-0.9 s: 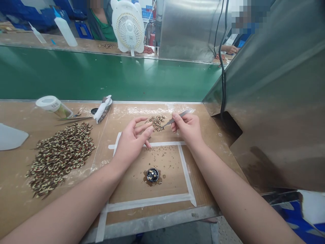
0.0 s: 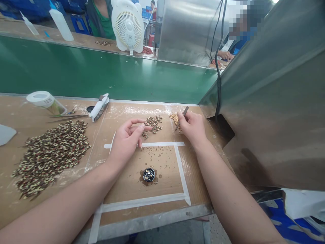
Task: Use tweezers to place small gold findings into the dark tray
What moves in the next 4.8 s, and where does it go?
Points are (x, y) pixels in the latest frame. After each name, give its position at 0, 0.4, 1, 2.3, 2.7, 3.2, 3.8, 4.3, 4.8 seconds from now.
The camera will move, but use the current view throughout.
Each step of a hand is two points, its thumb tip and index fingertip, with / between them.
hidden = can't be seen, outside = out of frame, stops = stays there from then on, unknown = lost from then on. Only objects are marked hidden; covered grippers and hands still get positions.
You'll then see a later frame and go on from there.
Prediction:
metal tweezers: (182, 118) (177, 121) (168, 127) (172, 126) (173, 128) (179, 124) (175, 131) (172, 133) (167, 147)
left hand: (146, 124)/(145, 123) (152, 127)/(155, 135) (148, 122)/(148, 132) (153, 122)/(145, 136) (153, 123)/(146, 136) (149, 121)/(153, 135) (77, 122)/(75, 124) (82, 123)/(77, 125) (110, 114)/(106, 115)
right hand: (179, 113)/(187, 124) (174, 116)/(170, 125) (158, 130)/(157, 125) (167, 125)/(164, 125) (167, 126)/(164, 126) (175, 120)/(169, 126) (175, 124)/(166, 134) (171, 127)/(164, 136) (162, 146)/(162, 153)

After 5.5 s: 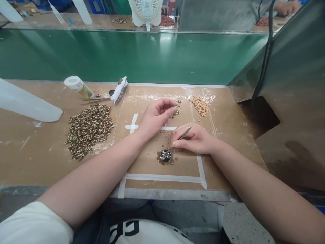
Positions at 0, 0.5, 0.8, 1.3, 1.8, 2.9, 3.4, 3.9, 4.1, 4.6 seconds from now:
metal tweezers: (180, 139) (181, 138) (185, 130) (180, 136) (203, 107) (202, 104) (203, 104) (203, 103) (204, 104) (198, 105)
left hand: (179, 109)/(177, 106) (181, 111)/(180, 109) (180, 109)/(179, 106) (181, 112)/(178, 108) (180, 112)/(178, 109) (182, 113)/(177, 109) (182, 112)/(174, 107) (180, 113)/(172, 107) (180, 113)/(172, 108) (174, 104)/(168, 104)
right hand: (171, 146)/(175, 151) (172, 145)/(174, 150) (179, 131)/(178, 138) (172, 141)/(176, 147) (203, 100)/(195, 110) (202, 94)/(195, 108) (201, 95)/(195, 109) (201, 95)/(194, 109) (200, 96)/(194, 110) (193, 96)/(191, 108)

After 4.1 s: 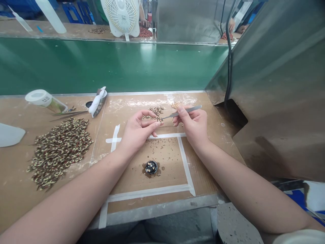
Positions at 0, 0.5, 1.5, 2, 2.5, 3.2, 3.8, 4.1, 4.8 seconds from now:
metal tweezers: (182, 113) (178, 113) (186, 109) (182, 115) (177, 122) (167, 117) (169, 118) (169, 118) (163, 137)
small gold and brown finding: (160, 121) (153, 114) (156, 116) (159, 121) (148, 112) (147, 113) (150, 114) (151, 114) hidden
left hand: (162, 122)/(154, 118) (154, 114)/(150, 114) (156, 115)/(158, 123) (160, 117)/(157, 130) (154, 109)/(151, 119) (151, 108)/(148, 117) (153, 109)/(151, 117) (153, 109)/(152, 117) (85, 110)/(84, 113)
right hand: (177, 106)/(175, 118) (172, 105)/(173, 116) (182, 101)/(181, 116) (177, 111)/(169, 117) (164, 125)/(163, 121) (166, 120)/(162, 118) (166, 119)/(163, 118) (167, 119)/(165, 119) (159, 139)/(159, 142)

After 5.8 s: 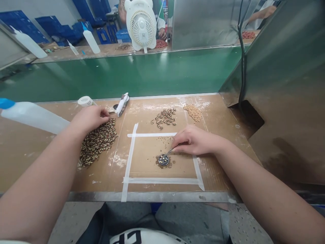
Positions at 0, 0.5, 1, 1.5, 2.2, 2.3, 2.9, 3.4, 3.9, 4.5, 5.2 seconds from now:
metal tweezers: (175, 147) (174, 148) (194, 108) (174, 130) (168, 134) (172, 128) (178, 120) (179, 122) stops
small gold and brown finding: hidden (109, 109) (155, 116) (156, 115) (156, 116) (157, 116) (161, 120) (162, 123) stops
left hand: (108, 119)/(108, 118) (107, 110)/(107, 109) (156, 116)/(154, 114) (158, 115)/(156, 113) (157, 116)/(157, 115) (158, 117)/(157, 114) (162, 121)/(161, 116) (163, 123)/(161, 118) (163, 124)/(160, 119) (164, 124)/(160, 120) (163, 124)/(154, 119)
right hand: (172, 153)/(172, 155) (172, 153)/(172, 156) (197, 108)/(198, 119) (171, 130)/(173, 132) (167, 134)/(167, 137) (170, 129)/(170, 132) (175, 120)/(176, 123) (176, 122)/(176, 126) (176, 122)/(175, 125) (176, 122)/(176, 125) (177, 124)/(174, 128)

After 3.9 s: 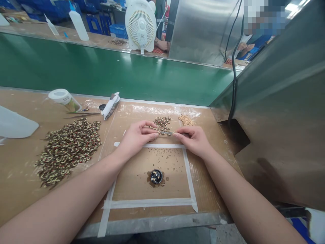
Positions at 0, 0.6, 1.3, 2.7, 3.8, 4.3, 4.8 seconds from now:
metal tweezers: (176, 134) (176, 135) (177, 137) (193, 154) (203, 127) (209, 122) (218, 130)
small gold and brown finding: (158, 133) (158, 133) (159, 134) (141, 117) hidden hidden hidden
left hand: (159, 134)/(156, 128) (160, 135)/(156, 130) (160, 135)/(150, 128) (141, 115)/(138, 110) unknown
right hand: (174, 134)/(172, 137) (173, 134)/(172, 137) (175, 136)/(171, 140) (187, 152)/(186, 155) (192, 122)/(193, 132) (194, 119)/(197, 125) (207, 122)/(201, 132)

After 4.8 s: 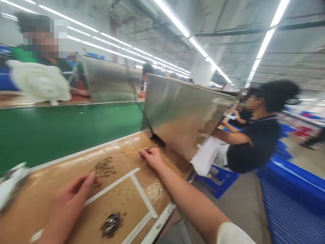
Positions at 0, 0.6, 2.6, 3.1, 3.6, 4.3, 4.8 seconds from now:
metal tweezers: (146, 150) (139, 155) (109, 165) (113, 165) (114, 169) (114, 164) (113, 164)
small gold and brown finding: hidden (94, 178) (88, 177) (91, 177) stops
left hand: (96, 172)/(97, 180) (93, 177)/(97, 184) (88, 173)/(86, 190) (92, 173)/(91, 186) (93, 174)/(93, 185) (94, 173)/(92, 186) (93, 174)/(91, 188)
right hand: (136, 150)/(139, 157) (131, 158)/(133, 162) (91, 177)/(92, 176) (99, 173)/(98, 176) (99, 177)/(95, 178) (99, 171)/(99, 174) (98, 173)/(98, 175)

